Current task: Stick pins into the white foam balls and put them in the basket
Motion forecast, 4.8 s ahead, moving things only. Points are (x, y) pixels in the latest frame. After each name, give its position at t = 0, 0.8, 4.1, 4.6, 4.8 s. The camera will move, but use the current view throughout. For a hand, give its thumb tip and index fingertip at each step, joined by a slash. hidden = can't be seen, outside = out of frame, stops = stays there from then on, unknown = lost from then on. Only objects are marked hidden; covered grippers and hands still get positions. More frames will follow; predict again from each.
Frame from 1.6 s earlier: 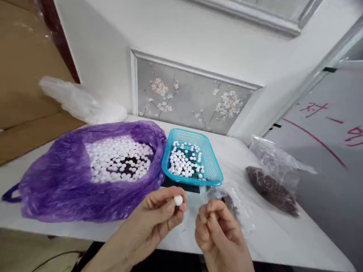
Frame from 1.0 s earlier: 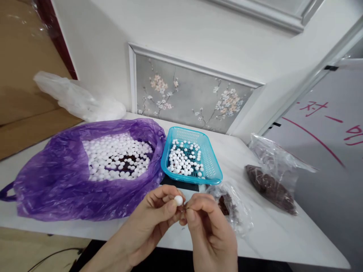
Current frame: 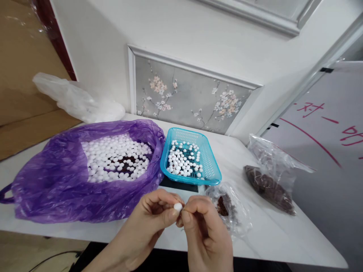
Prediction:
white foam ball: (178, 206) (178, 209) (166, 200) (171, 206) (171, 207)
small brown pin: (183, 209) hidden hidden (175, 214) (175, 213)
left hand: (182, 211)/(178, 207) (182, 212)/(178, 210) (167, 200)/(167, 198) (173, 204)/(175, 207) (174, 204)/(174, 207)
right hand: (187, 209)/(183, 221) (187, 207)/(185, 206) unknown

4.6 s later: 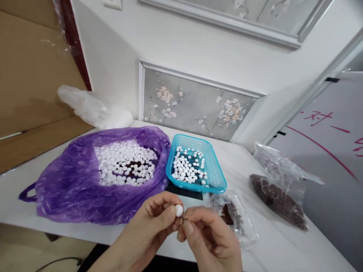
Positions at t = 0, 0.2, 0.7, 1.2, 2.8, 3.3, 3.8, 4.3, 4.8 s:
white foam ball: hidden hidden hidden hidden hidden hidden (158, 187) (166, 200) (171, 206)
left hand: (181, 208)/(182, 212) (181, 208)/(181, 211) (179, 214)/(179, 214) (180, 214)/(179, 213) (174, 165)/(180, 155) (150, 172)/(150, 171) (159, 191)/(158, 185) (167, 199)/(168, 195) (177, 211)/(173, 195)

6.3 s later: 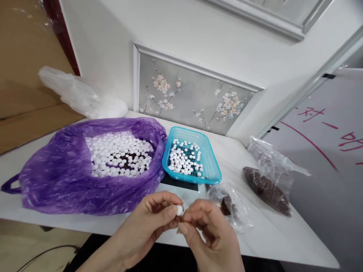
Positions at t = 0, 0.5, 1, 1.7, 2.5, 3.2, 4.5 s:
white foam ball: (179, 210) (179, 211) (180, 207) (176, 208) (178, 209) (178, 211) (181, 221)
left hand: (181, 208)/(181, 207) (182, 208)/(181, 207) (181, 203)/(180, 205) (178, 205)/(177, 206) (180, 204)/(180, 207) (180, 209)/(181, 210) (187, 222)/(181, 226)
right hand: (182, 221)/(186, 220) (183, 218)/(187, 217) (184, 216)/(182, 221) (179, 216)/(177, 227) (181, 211)/(183, 216) (180, 211)/(184, 217) (183, 224)/(187, 219)

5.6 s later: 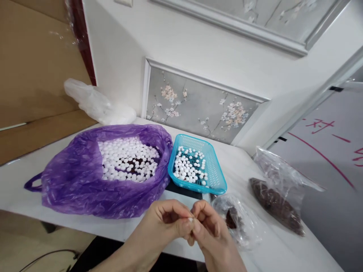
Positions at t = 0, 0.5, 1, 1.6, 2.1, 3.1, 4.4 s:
white foam ball: hidden hidden hidden hidden (169, 187) (198, 216) (203, 220)
left hand: (199, 220)/(193, 227) (185, 169)/(192, 160) (159, 172)/(160, 165) (152, 164)/(156, 161) (171, 180)/(170, 186) (205, 216)/(203, 216) (210, 219)/(209, 219)

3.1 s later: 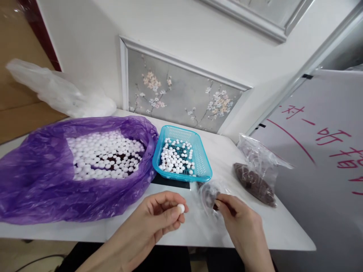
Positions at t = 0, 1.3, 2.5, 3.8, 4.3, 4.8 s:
white foam ball: (180, 209) (185, 212) (186, 218) (182, 209) hidden hidden
small brown pin: hidden (219, 201) (196, 210) hidden hidden hidden
left hand: (186, 207)/(186, 208) (192, 210)/(191, 210) (191, 218)/(197, 233) (183, 217)/(187, 211) unknown
right hand: (218, 200)/(216, 201) (221, 205)/(218, 202) (201, 210)/(196, 217) (242, 186)/(242, 184) (219, 202)/(211, 208) (220, 198)/(210, 205)

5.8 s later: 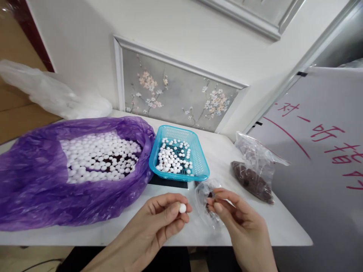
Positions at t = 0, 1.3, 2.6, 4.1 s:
white foam ball: (182, 208) (170, 209) (169, 213) hidden
small brown pin: (212, 199) (176, 219) (173, 216) hidden
left hand: (184, 204)/(185, 202) (172, 207)/(173, 207) (172, 211)/(170, 211) (124, 170)/(127, 171)
right hand: (215, 202)/(214, 200) (180, 222)/(181, 224) (173, 214)/(176, 218) (218, 201)/(213, 200)

